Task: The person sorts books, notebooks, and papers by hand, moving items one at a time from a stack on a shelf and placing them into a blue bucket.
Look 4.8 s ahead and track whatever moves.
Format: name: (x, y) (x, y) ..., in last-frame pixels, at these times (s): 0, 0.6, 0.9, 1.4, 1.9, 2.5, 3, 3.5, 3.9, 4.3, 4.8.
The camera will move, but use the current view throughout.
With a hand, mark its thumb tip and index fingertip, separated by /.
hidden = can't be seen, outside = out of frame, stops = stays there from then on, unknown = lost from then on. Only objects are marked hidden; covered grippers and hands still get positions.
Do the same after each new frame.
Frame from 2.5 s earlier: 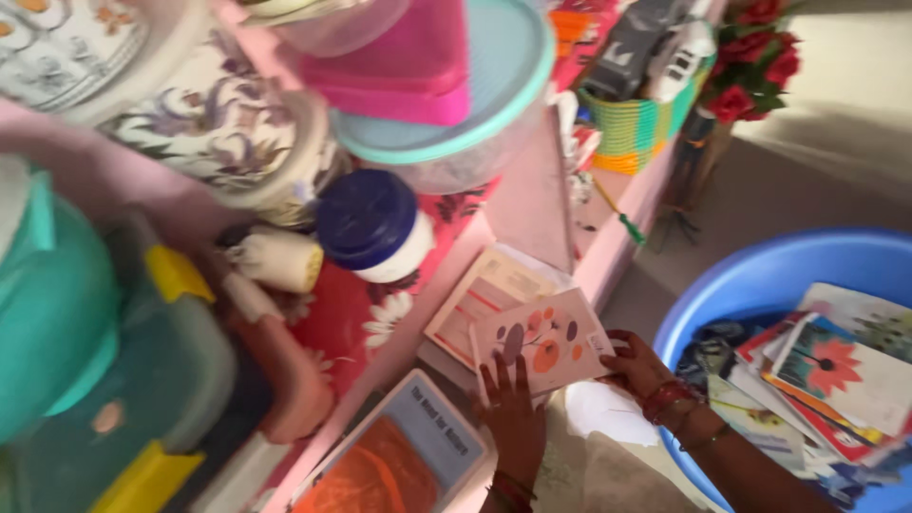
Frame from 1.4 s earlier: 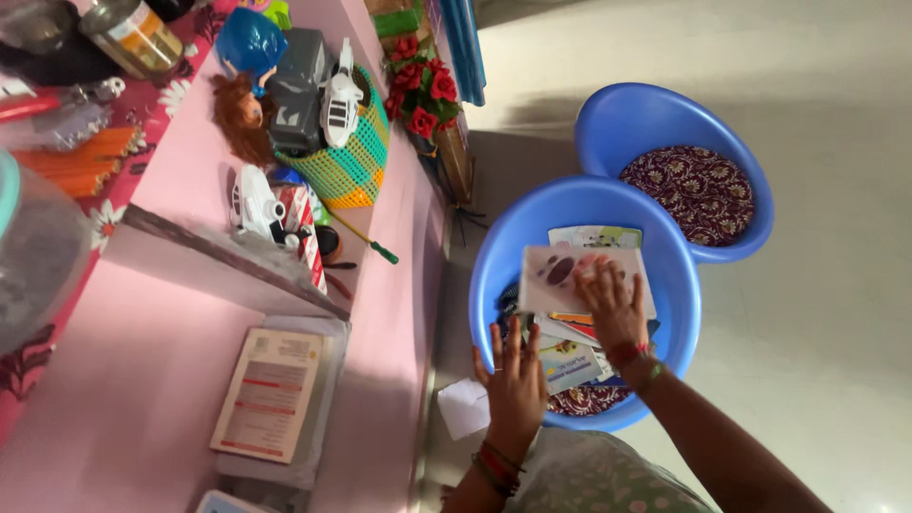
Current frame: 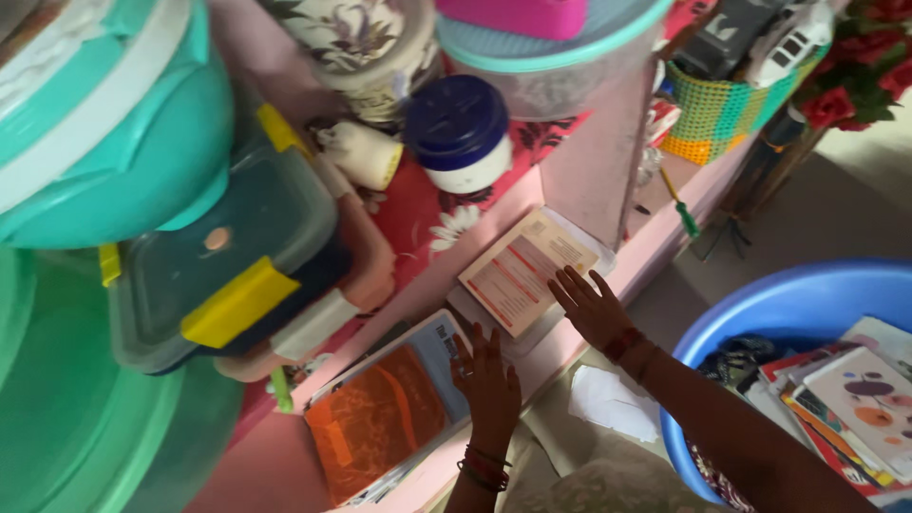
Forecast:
cream book with red text panels: (526, 272) (536, 259) (540, 258) (547, 261) (548, 290) (743, 375) (866, 389) stops
folded white paper sheets: (586, 248) (586, 248) (586, 248) (586, 248) (586, 248) (586, 248) (586, 248) (586, 248) (586, 248) (586, 248) (540, 275)
left hand: (510, 368)/(494, 328) (484, 336)/(476, 305) (518, 345)/(493, 295) (521, 318)/(519, 298) (532, 334)/(538, 316) (710, 407)/(726, 403) (754, 396)/(809, 358) (725, 416)/(736, 366) (634, 397)/(627, 346) (553, 374)/(535, 326) (530, 358)/(493, 307)
right hand: (568, 317)/(551, 280) (548, 317)/(515, 324) (545, 310)/(515, 312) (546, 310)/(539, 272) (582, 333)/(588, 304) (761, 440)/(778, 424) (800, 455)/(776, 389) (754, 422)/(747, 373) (695, 395)/(681, 349) (629, 350)/(617, 305) (575, 298)/(545, 276)

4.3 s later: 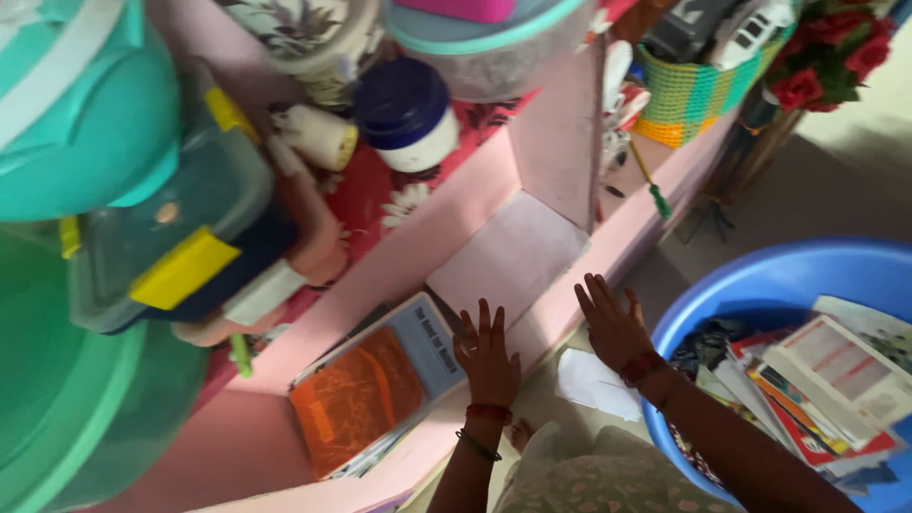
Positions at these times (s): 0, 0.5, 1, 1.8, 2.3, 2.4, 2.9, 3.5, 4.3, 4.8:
folded white paper sheets: (510, 264) (503, 259) (514, 252) (603, 265) (838, 371) (866, 339) (856, 411) (890, 358) (826, 345) (826, 345)
orange notebook with round blue picture: hidden hidden hidden (505, 297) (505, 297) (505, 297) (505, 297) (505, 297) (505, 297) (517, 248)
left hand: (518, 356)/(499, 309) (495, 340)/(458, 290) (534, 360)/(511, 302) (557, 354)/(536, 319) (668, 358)/(655, 333) (677, 366)/(691, 348) (733, 417)/(754, 408) (668, 405)/(687, 391) (541, 362)/(542, 334) (498, 345)/(478, 307)
right hand: (593, 331)/(581, 287) (546, 282)/(517, 261) (560, 301)/(534, 277) (725, 304)/(727, 291) (803, 381)/outside (797, 389)/(911, 373) (802, 417)/(778, 393) (791, 387)/(795, 352) (603, 337)/(589, 298) (556, 308)/(521, 258)

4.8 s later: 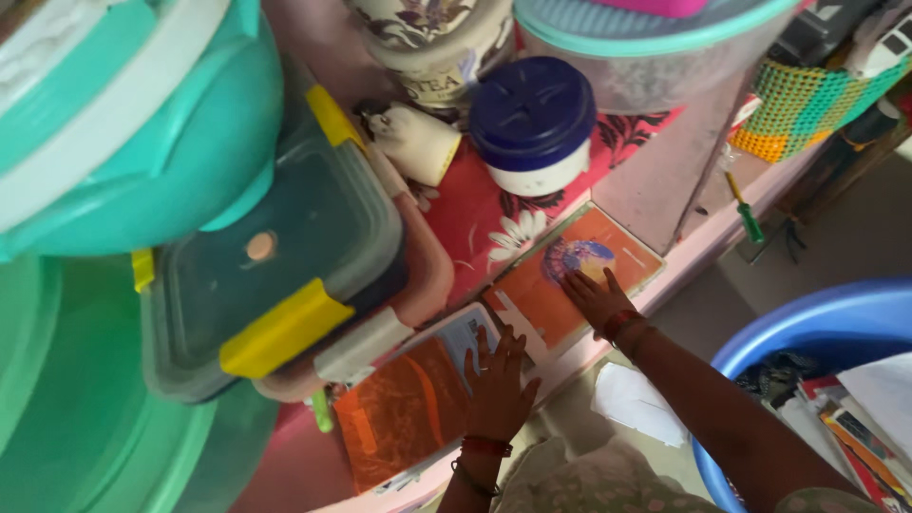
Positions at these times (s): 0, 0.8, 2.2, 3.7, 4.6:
orange notebook with round blue picture: (573, 278) (637, 334) (900, 420) stops
green book with girl on cover: hidden (560, 279) (560, 279) (573, 278) (665, 381)
left hand: (538, 382)/(519, 337) (608, 428)/(604, 371) (667, 458)/(663, 406) (549, 370)/(518, 328) (648, 437)/(675, 404)
right hand: (598, 339)/(564, 281) (639, 371)/(624, 336) (724, 432)/(725, 388) (600, 323)/(576, 297) (693, 444)/(681, 405)

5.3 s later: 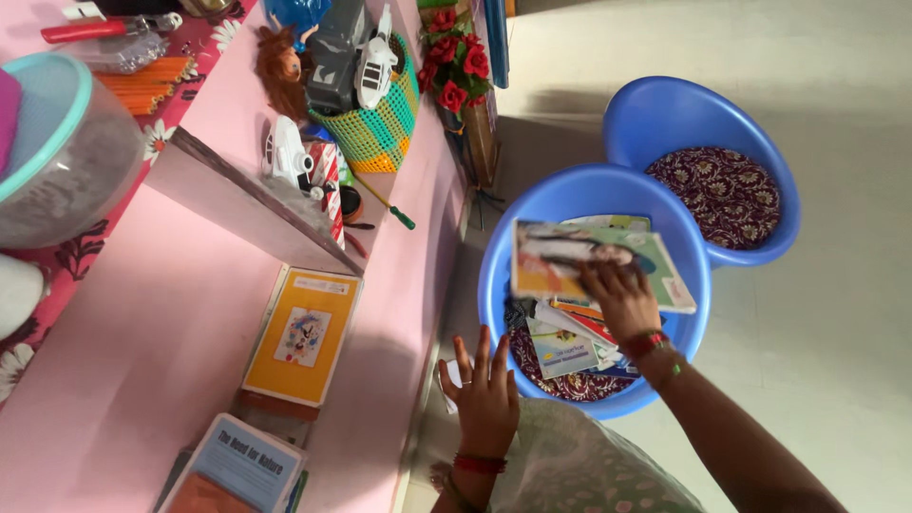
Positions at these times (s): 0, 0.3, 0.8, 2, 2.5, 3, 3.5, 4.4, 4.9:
yellow notebook with cartoon sticker: (302, 336) (302, 336) (302, 336) (348, 317) (363, 330) (410, 349) (494, 314) (599, 262) (599, 262)
left hand: (510, 370)/(503, 336) (493, 390)/(476, 353) (438, 402)/(411, 369) (350, 400)/(311, 386) (381, 395)/(343, 373) (447, 398)/(412, 359) (474, 392)/(451, 348) (457, 382)/(424, 351) (397, 393)/(360, 366)
right hand: (608, 289)/(577, 262) (566, 323)/(536, 286) (500, 339)/(474, 304) (409, 330)/(372, 313) (426, 337)/(400, 329) (443, 362)/(422, 350) (512, 332)/(494, 314) (515, 326)/(497, 304) (471, 335)/(453, 309)

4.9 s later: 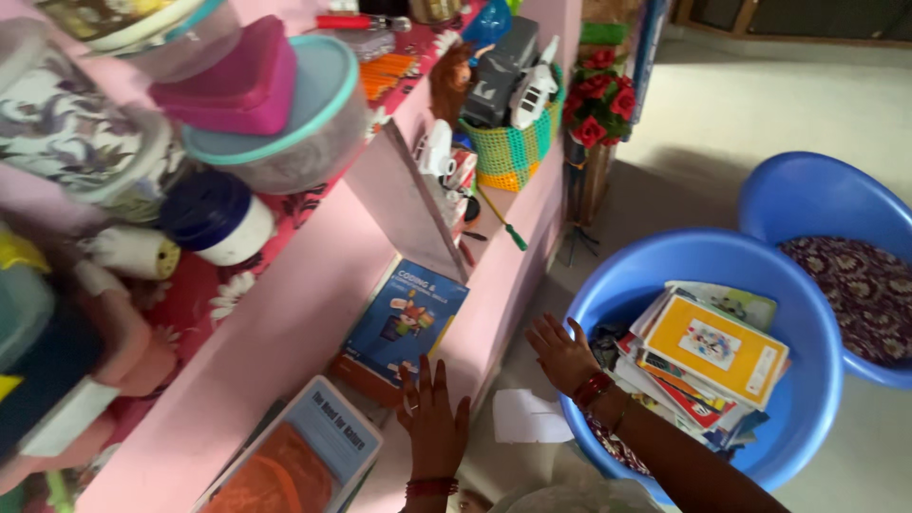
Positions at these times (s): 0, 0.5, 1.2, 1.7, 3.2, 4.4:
blue coding textbook: (406, 322) (406, 322) (435, 306) (450, 325) (689, 318) (689, 318)
orange notebook with runner silhouette: hidden hidden hidden (396, 317) (396, 317) (429, 305)
left hand: (464, 399)/(437, 362) (430, 404)/(405, 388) (399, 392)/(370, 367) (438, 387)/(409, 360) (543, 408)/(524, 368) (410, 397)/(385, 370)
right hand: (541, 362)/(530, 330) (502, 353)/(478, 333) (470, 324)/(446, 312) (491, 348)/(467, 333) (613, 358)/(589, 324) (471, 330)/(447, 317)

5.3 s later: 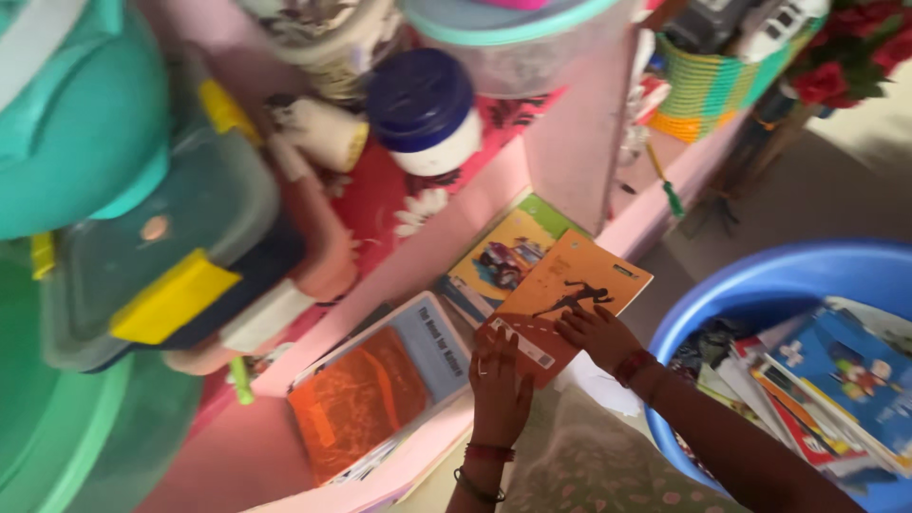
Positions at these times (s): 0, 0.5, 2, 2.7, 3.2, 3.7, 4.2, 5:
orange notebook with runner silhouette: (564, 306) (725, 380) (876, 369) (876, 369) (876, 369) (876, 369) (876, 369) hidden
yellow-green notebook with jeep picture: (502, 256) (502, 256) (537, 273) (594, 320) (764, 370) (865, 369) stops
left hand: (530, 373)/(512, 335) (632, 399)/(623, 353) (481, 375)/(458, 338) (534, 368)/(520, 331) (652, 403)/(651, 356) (667, 423)/(668, 377) (545, 371)/(528, 330) (516, 340)/(487, 298)
right hand: (587, 338)/(558, 322) (725, 403)/(709, 371) (563, 300)/(539, 275) (615, 356)/(594, 331) (799, 398)/(787, 369) (729, 399)/(736, 349) (593, 334)/(561, 299) (570, 308)/(552, 286)

